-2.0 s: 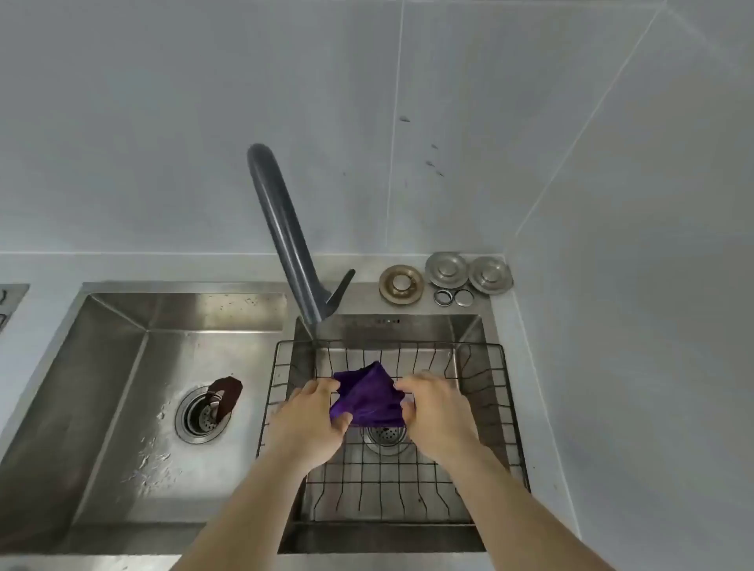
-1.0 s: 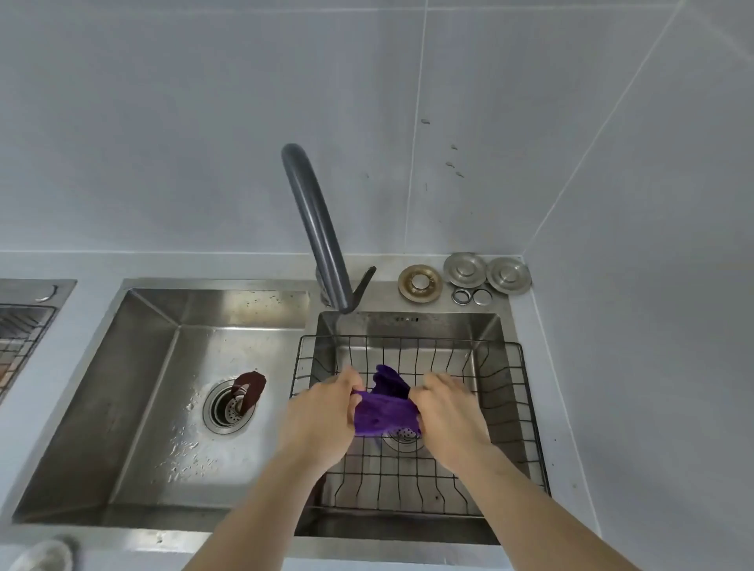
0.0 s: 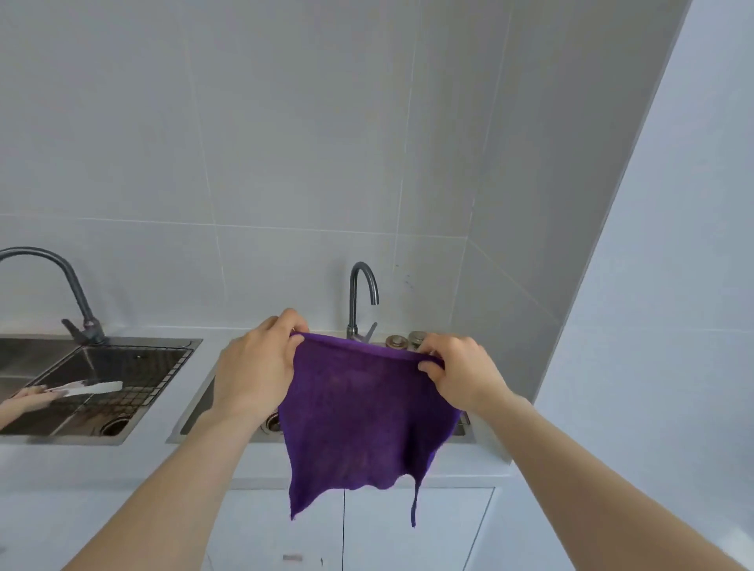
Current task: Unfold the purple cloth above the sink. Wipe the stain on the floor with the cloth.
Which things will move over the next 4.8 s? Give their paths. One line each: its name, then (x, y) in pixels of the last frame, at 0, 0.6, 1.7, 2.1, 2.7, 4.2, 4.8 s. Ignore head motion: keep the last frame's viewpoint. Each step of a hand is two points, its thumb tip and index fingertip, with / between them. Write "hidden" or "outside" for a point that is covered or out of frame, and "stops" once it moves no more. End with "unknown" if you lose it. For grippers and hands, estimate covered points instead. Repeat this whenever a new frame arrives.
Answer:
purple cloth: (363, 414) (441, 467) outside outside outside outside outside
left hand: (297, 333)/(300, 335) (348, 398)/(357, 401) outside outside outside outside outside
right hand: (425, 362)/(420, 353) (520, 428)/(515, 421) outside outside outside outside outside

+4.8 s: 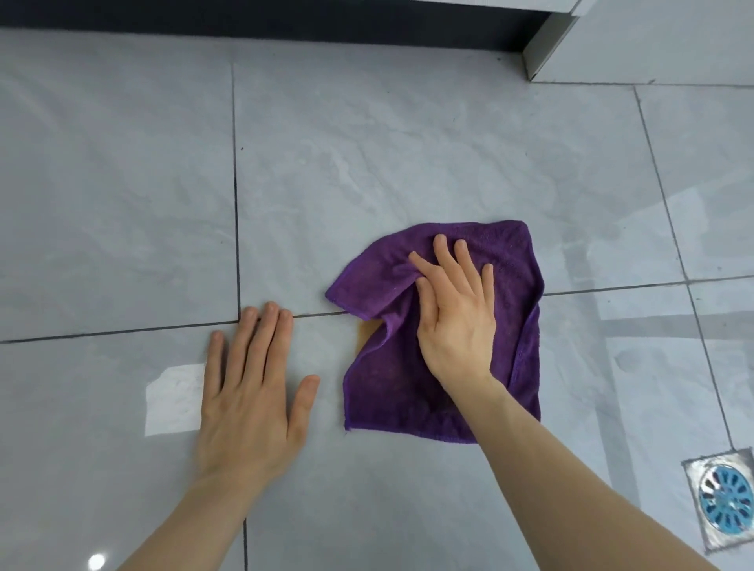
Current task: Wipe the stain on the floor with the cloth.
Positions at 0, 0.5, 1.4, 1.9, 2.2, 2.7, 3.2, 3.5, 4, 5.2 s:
purple cloth: (438, 332) (444, 373) (385, 296) (430, 312) (431, 396) (430, 402) (412, 379) (443, 363) (416, 223) (365, 413)
left hand: (306, 373)/(279, 314) (305, 372)/(279, 316) (304, 373)/(268, 314) (330, 384)/(297, 322) (316, 389)/(281, 327) (298, 374)/(263, 316) (304, 371)/(268, 312) stops
right hand: (426, 277)/(418, 256) (414, 375)/(420, 354) (330, 297)/(319, 259) (395, 296)/(398, 256) (392, 389)/(395, 341) (450, 328)/(438, 338) (379, 397)/(407, 333) (430, 362)/(457, 322) (411, 211)/(430, 185) (391, 446)/(373, 417)

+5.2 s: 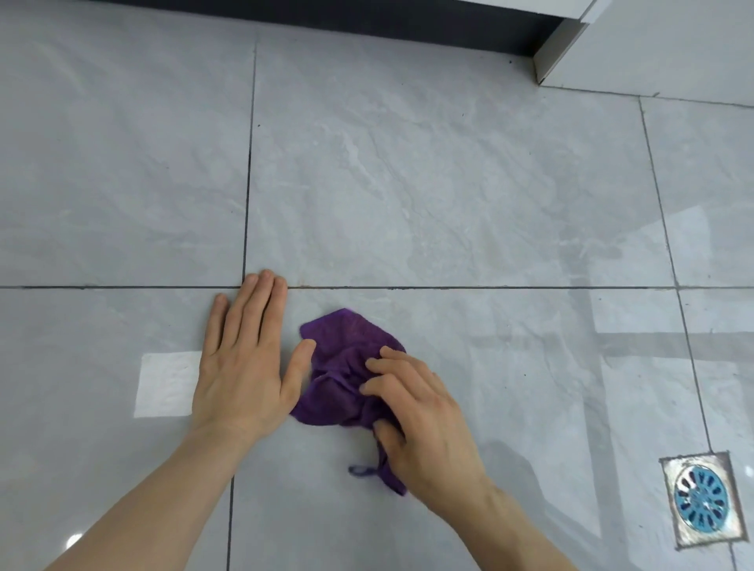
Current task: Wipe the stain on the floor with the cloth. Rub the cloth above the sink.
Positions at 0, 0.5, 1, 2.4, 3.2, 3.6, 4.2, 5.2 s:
purple cloth: (356, 383) (382, 380) (338, 433) (427, 418) (436, 440) hidden hidden hidden
left hand: (304, 338)/(273, 282) (302, 339)/(272, 282) (297, 338)/(272, 284) (409, 458)/(426, 384) (394, 463)/(413, 399) unknown
right hand: (379, 416)/(363, 386) (364, 383)/(395, 322) (331, 450)/(336, 401) (448, 448)/(442, 381) (487, 467)/(477, 446) unknown

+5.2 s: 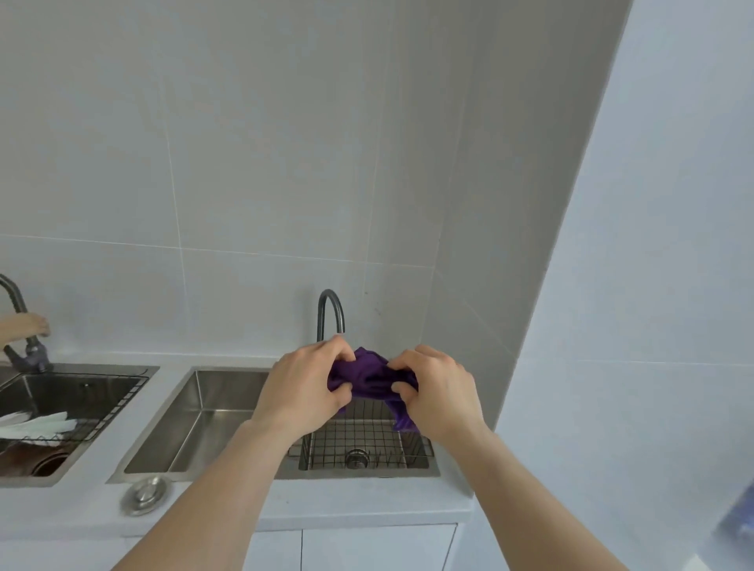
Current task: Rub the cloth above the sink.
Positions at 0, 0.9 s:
purple cloth: (371, 379) (359, 392)
left hand: (352, 385)/(353, 363) (348, 392)/(347, 383)
right hand: (398, 381)/(389, 363) (372, 394)/(366, 386)

